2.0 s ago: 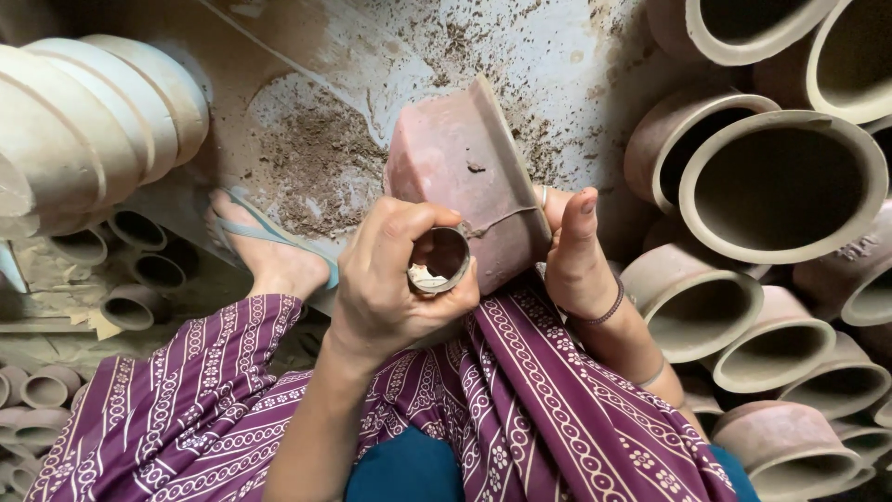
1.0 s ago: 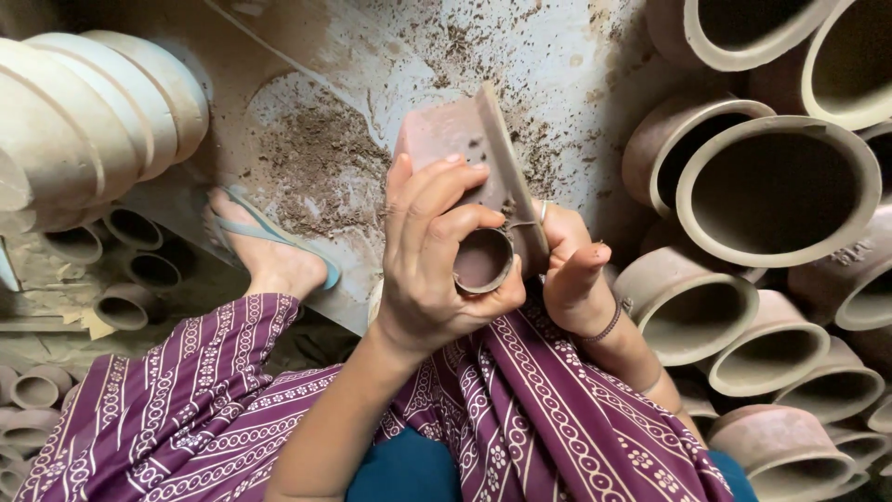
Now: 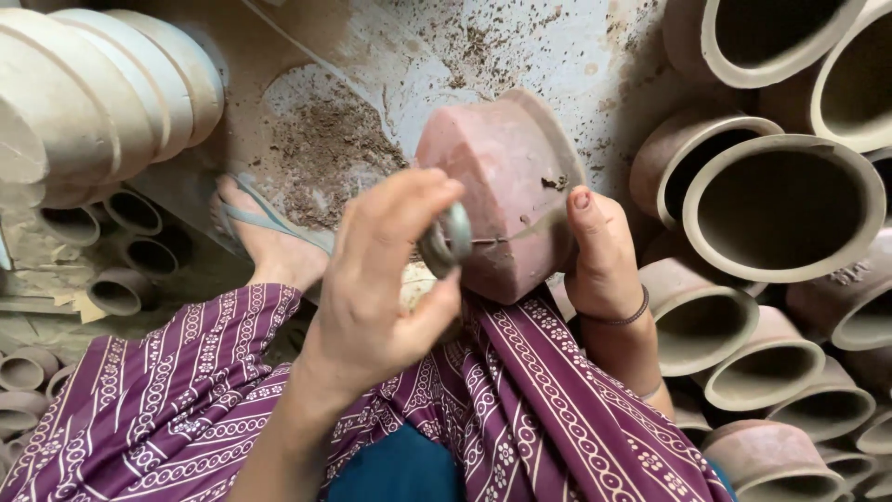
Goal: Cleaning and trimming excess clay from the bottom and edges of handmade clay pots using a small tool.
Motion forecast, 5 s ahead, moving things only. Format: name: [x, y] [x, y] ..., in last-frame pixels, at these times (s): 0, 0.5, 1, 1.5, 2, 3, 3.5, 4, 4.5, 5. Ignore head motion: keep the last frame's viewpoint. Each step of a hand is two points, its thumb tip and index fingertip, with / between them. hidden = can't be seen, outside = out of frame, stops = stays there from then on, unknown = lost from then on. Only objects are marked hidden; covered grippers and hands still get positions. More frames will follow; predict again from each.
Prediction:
pinkish clay pot: [502, 195] [507, 194] [499, 181] [494, 166] [515, 168] [529, 208] [527, 197] [511, 191] [503, 176] [506, 179]
metal ring scraping tool: [446, 237] [378, 217] [426, 196] [495, 213] [475, 241] [472, 230] [482, 242] [510, 257] [526, 253] [507, 264]
left hand: [443, 268]/[434, 187] [404, 252]/[395, 177] [440, 228]/[411, 147] [522, 229]/[477, 159] [499, 258]/[491, 198] [485, 256]/[491, 184] [512, 284]/[521, 206] [530, 291]/[546, 223] [541, 286]/[559, 223] [522, 290]/[543, 256]
right hand: [584, 193]/[528, 189] [629, 191]/[550, 172] [655, 199]/[525, 209] [626, 211]/[506, 189] [664, 175]/[529, 147] [689, 243]/[527, 211] [692, 234]/[524, 197] [665, 211]/[508, 192] [647, 182]/[499, 183] [646, 168]/[500, 170]

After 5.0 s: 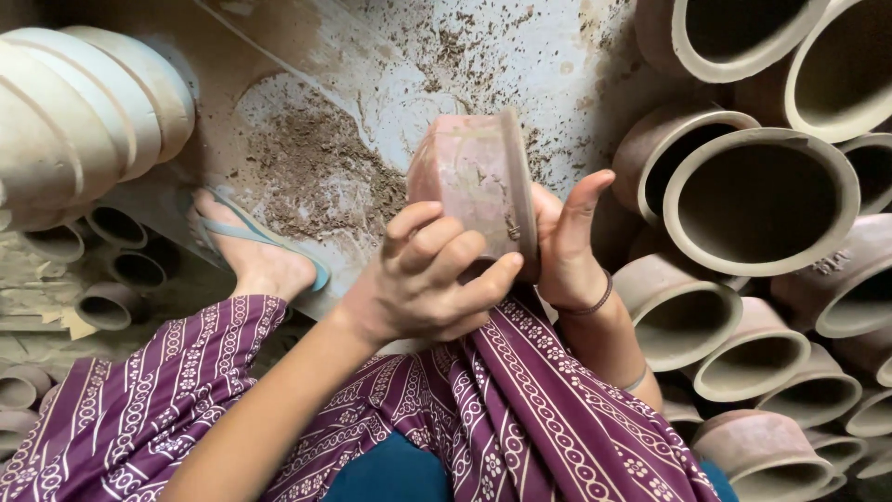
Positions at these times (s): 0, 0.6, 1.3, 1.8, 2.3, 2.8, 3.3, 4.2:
pinkish clay pot: [474, 188] [474, 188] [470, 209] [482, 167] [455, 258] [386, 466] [360, 372] [431, 116]
metal ring scraping tool: [478, 273] [485, 268] [377, 168] [399, 152] [367, 366] outside [236, 305] [398, 154]
left hand: [495, 298]/[512, 265] [503, 289]/[515, 244] [413, 194]/[408, 143] [390, 179]/[414, 97] [420, 383]/[329, 335] outside [229, 321]/[251, 271] [422, 162]/[402, 127]
right hand: [609, 174]/[471, 178] [546, 166]/[482, 161] [578, 201]/[472, 212] [532, 226]/[487, 215] [535, 197]/[453, 196] [443, 391]/[394, 369] [395, 311]/[362, 291] [461, 74]/[434, 93]

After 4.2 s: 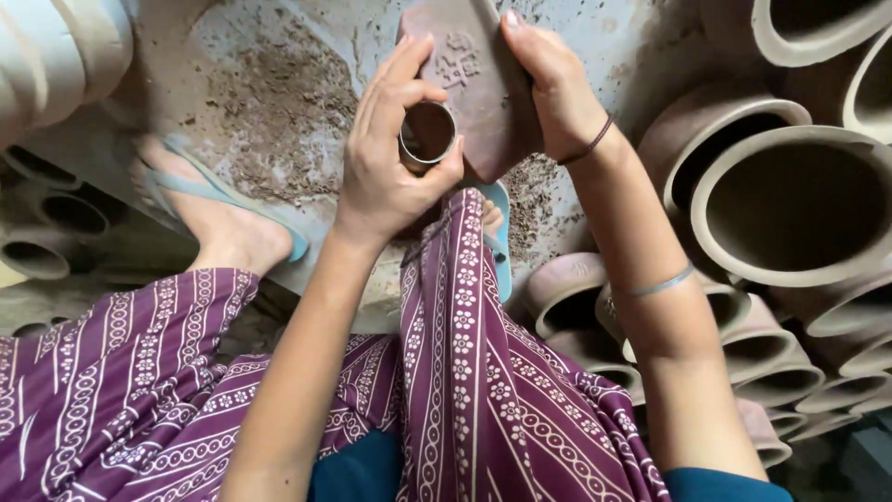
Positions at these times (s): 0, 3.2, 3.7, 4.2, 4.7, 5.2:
pinkish clay pot: [471, 81] [484, 115] [496, 117] [449, 104] [498, 128] [456, 130]
metal ring scraping tool: [426, 132] [466, 187] [477, 173] [504, 181] [472, 137] [428, 128]
left hand: [456, 144]/[437, 98] [470, 186]/[475, 156] [483, 175]/[492, 137] [519, 182]/[516, 152] [501, 146]/[479, 103] [358, 19]/[398, 30]
right hand: [514, 22]/[471, 45] [518, 88]/[504, 82] [528, 76]/[510, 80] [548, 72]/[516, 81] [535, 108]/[513, 74] [536, 238]/[505, 201]

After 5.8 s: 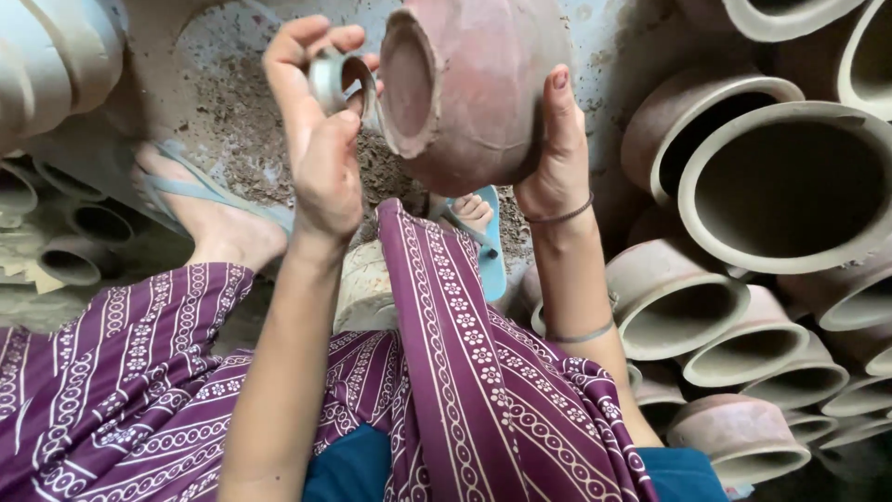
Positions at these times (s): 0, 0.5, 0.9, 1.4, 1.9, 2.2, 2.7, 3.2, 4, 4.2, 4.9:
pinkish clay pot: [474, 91] [482, 98] [489, 123] [493, 106] [497, 102] [495, 121] [485, 168] [480, 147] [480, 140] [480, 112] [482, 89]
metal ring scraping tool: [343, 84] [485, 146] [421, 75] [466, 153] [526, 212] [522, 145] [442, 47] [455, 37] outside outside hidden
left hand: [368, 110]/[337, 38] [499, 162]/[515, 108] [433, 114]/[410, 15] [487, 176]/[449, 91] [533, 241]/[524, 159] [530, 186]/[565, 92] [447, 93]/[489, 21] [468, 61]/outside [391, 8]/outside outside [509, 137]/[536, 87]
right hand: [563, 77]/[514, 55] [607, 194]/[520, 177] [619, 254]/[564, 210] [618, 235]/[544, 190] [593, 206]/[532, 169] [615, 251]/[544, 189] [667, 343]/[570, 235] [553, 183]/[497, 181] [559, 271]/[549, 235] [534, 156]/[505, 158] [577, 90]/[520, 66]

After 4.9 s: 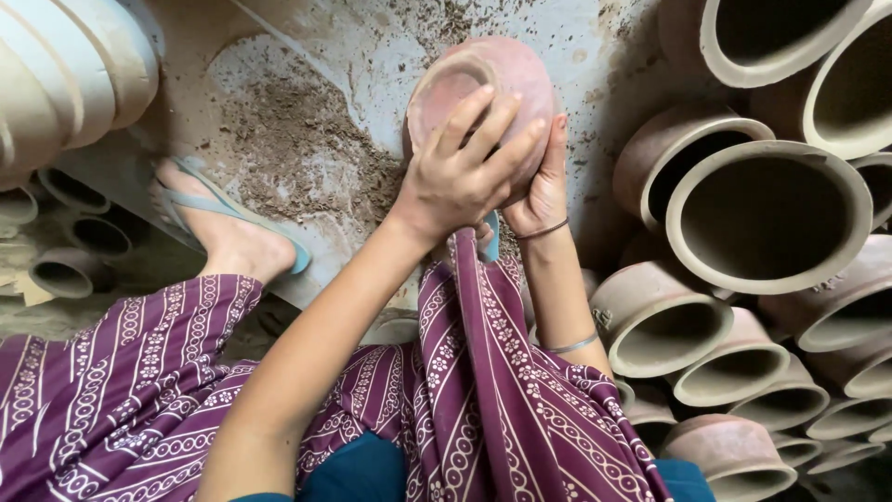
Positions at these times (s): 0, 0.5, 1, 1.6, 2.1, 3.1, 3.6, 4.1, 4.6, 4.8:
pinkish clay pot: [482, 114] [474, 102] [464, 95] [484, 117] [490, 118] [479, 119] [464, 123] [458, 122] [420, 146] [413, 165]
metal ring scraping tool: hidden hidden hidden [425, 130] [424, 150] [455, 146] [430, 161] [447, 159] [471, 96] [456, 126]
left hand: [507, 159]/[533, 115] [556, 93]/[551, 52] [539, 62]/[530, 49] [437, 158]/[409, 111] [449, 167]/[414, 109] [476, 156]/[452, 115] [463, 170]/[431, 128] [475, 152]/[440, 135] [485, 90]/[446, 75] [482, 139]/[463, 115]
right hand: [569, 117]/[516, 94] [576, 98]/[526, 73] [560, 119]/[515, 83] [568, 106]/[503, 88] [582, 108]/[516, 89] [562, 124]/[504, 102] [547, 117]/[492, 96] [545, 127]/[497, 104] [511, 139]/[463, 123] [505, 126]/[452, 126]

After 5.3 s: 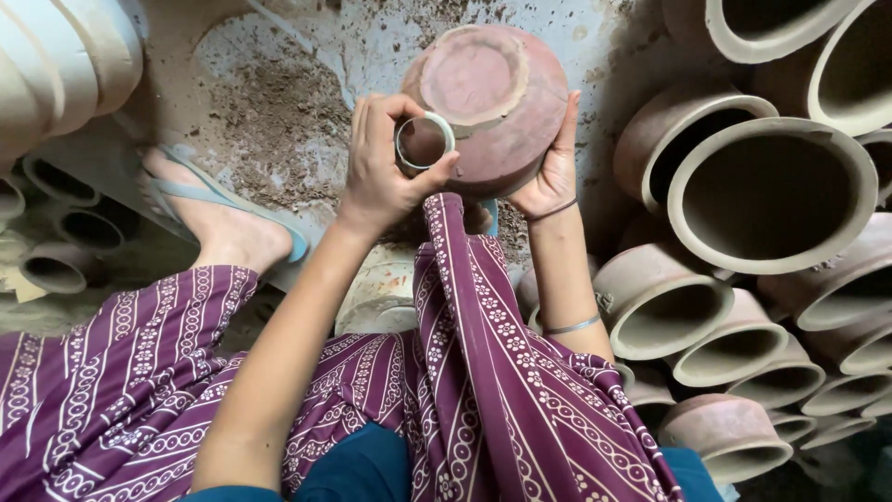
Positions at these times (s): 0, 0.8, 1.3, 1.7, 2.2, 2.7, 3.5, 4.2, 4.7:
pinkish clay pot: [484, 109] [489, 109] [457, 116] [457, 117] [439, 121] [409, 165] [478, 108] [439, 93] [461, 105]
metal ring scraping tool: [424, 142] [448, 141] [416, 139] [428, 159] [457, 116] [440, 138] [453, 152] [443, 108] [437, 146]
left hand: [451, 148]/[413, 104] [483, 146]/[443, 107] [446, 142]/[419, 101] [458, 161]/[435, 127] [485, 119]/[444, 52] [464, 145]/[446, 97] [484, 157]/[462, 121] [474, 103]/[432, 78] [465, 146]/[443, 108]
right hand: [579, 93]/[506, 75] [580, 92]/[509, 76] [534, 121]/[500, 97] [546, 114]/[482, 93] [521, 145]/[475, 114] [500, 118]/[427, 114] [566, 116]/[504, 88] [504, 132]/[463, 101] [564, 88]/[481, 73]

